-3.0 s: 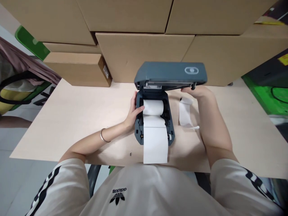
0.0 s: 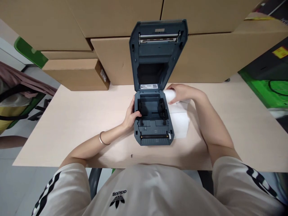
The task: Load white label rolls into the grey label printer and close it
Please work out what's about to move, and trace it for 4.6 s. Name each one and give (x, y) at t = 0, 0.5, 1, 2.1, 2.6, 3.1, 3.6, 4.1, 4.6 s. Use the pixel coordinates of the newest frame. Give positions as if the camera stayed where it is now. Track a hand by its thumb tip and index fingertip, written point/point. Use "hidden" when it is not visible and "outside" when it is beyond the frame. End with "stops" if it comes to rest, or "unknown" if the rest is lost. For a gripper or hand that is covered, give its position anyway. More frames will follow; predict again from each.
small white paper roll: hidden (184, 98) (222, 110) (155, 111) (151, 110) stops
left hand: (140, 114)/(140, 94) (139, 115)/(141, 93) (139, 114)/(139, 95) (141, 113)/(137, 98) (142, 114)/(137, 99) (144, 115)/(137, 97) (145, 115)/(138, 97) (139, 109)/(138, 97) (129, 92)/(129, 107)
right hand: (169, 103)/(165, 93) (179, 103)/(183, 99) (206, 106)/(203, 100) (153, 116)/(147, 111) (155, 134)/(149, 137) (159, 142)/(154, 145) (156, 142)/(150, 141) (162, 163)/(161, 150) (179, 63)/(167, 55)

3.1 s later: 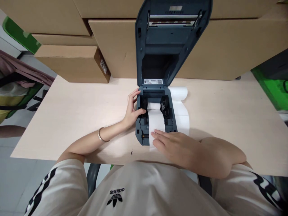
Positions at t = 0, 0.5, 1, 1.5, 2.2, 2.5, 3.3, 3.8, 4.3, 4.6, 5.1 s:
grey label printer lid: (167, 41) (167, 41) (167, 41) (167, 40) (162, 113) (159, 115) (159, 114) (159, 114) (171, 87) (167, 50) (167, 42)
left hand: (146, 112)/(140, 93) (147, 112)/(141, 92) (142, 105)/(140, 92) (130, 86)/(130, 103) (129, 100)/(139, 79) (155, 137)/(166, 103) (149, 144)/(160, 127) (144, 145)/(157, 126) unknown
right hand: (161, 141)/(156, 144) (157, 141)/(151, 139) (165, 167)/(164, 151) (190, 55)/(177, 45) (172, 121)/(158, 103) (168, 130)/(160, 109) (170, 149)/(160, 125) (166, 151)/(159, 124) (201, 113)/(181, 75) (216, 3)/(174, 29) (153, 88)/(157, 89)

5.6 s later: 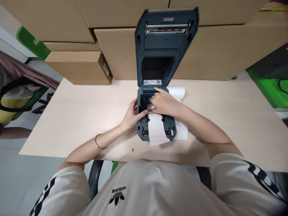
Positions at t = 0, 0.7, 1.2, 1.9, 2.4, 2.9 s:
large white label roll: (176, 93) (176, 93) (176, 93) (177, 96) hidden (151, 100)
small white paper roll: (153, 107) (188, 92) (190, 97) hidden hidden (190, 100)
left hand: (147, 111)/(140, 97) (140, 110)/(142, 96) stops
right hand: (151, 107)/(152, 105) (181, 98)/(185, 90) (185, 101)/(187, 98) (175, 103)/(170, 93) (161, 106)/(157, 82) (151, 105)/(145, 94)

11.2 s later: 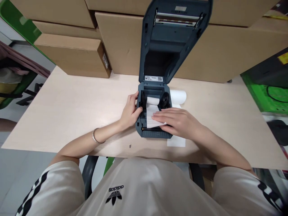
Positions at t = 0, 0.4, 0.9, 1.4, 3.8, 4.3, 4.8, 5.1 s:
grey label printer lid: (171, 40) (171, 40) (171, 40) (168, 43) (162, 103) (173, 58) (170, 40) (170, 40)
left hand: (140, 108)/(140, 92) (142, 107)/(139, 91) (140, 107)/(138, 91) (130, 96)/(136, 92) unknown
right hand: (159, 122)/(149, 121) (159, 127)/(151, 127) (166, 146)/(166, 144) (211, 46)/(179, 41) (183, 110)/(188, 107) (185, 67)/(187, 84) (153, 97)/(152, 98) (152, 102)/(148, 102)

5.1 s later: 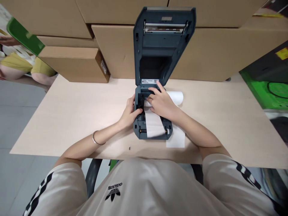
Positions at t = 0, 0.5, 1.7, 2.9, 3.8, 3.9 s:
large white label roll: (175, 98) (175, 98) (178, 98) (151, 102) stops
small white paper roll: (150, 103) (180, 89) hidden (183, 97) stops
left hand: (142, 110)/(138, 93) (139, 110)/(137, 93) (137, 109)/(138, 93) (138, 109)/(139, 93) (133, 101)/(139, 92) (131, 101)/(139, 92)
right hand: (150, 104)/(146, 104) (177, 96)/(175, 87) (178, 108)/(171, 96) (148, 109)/(143, 98) (178, 70)/(179, 50) (171, 72)/(173, 49)

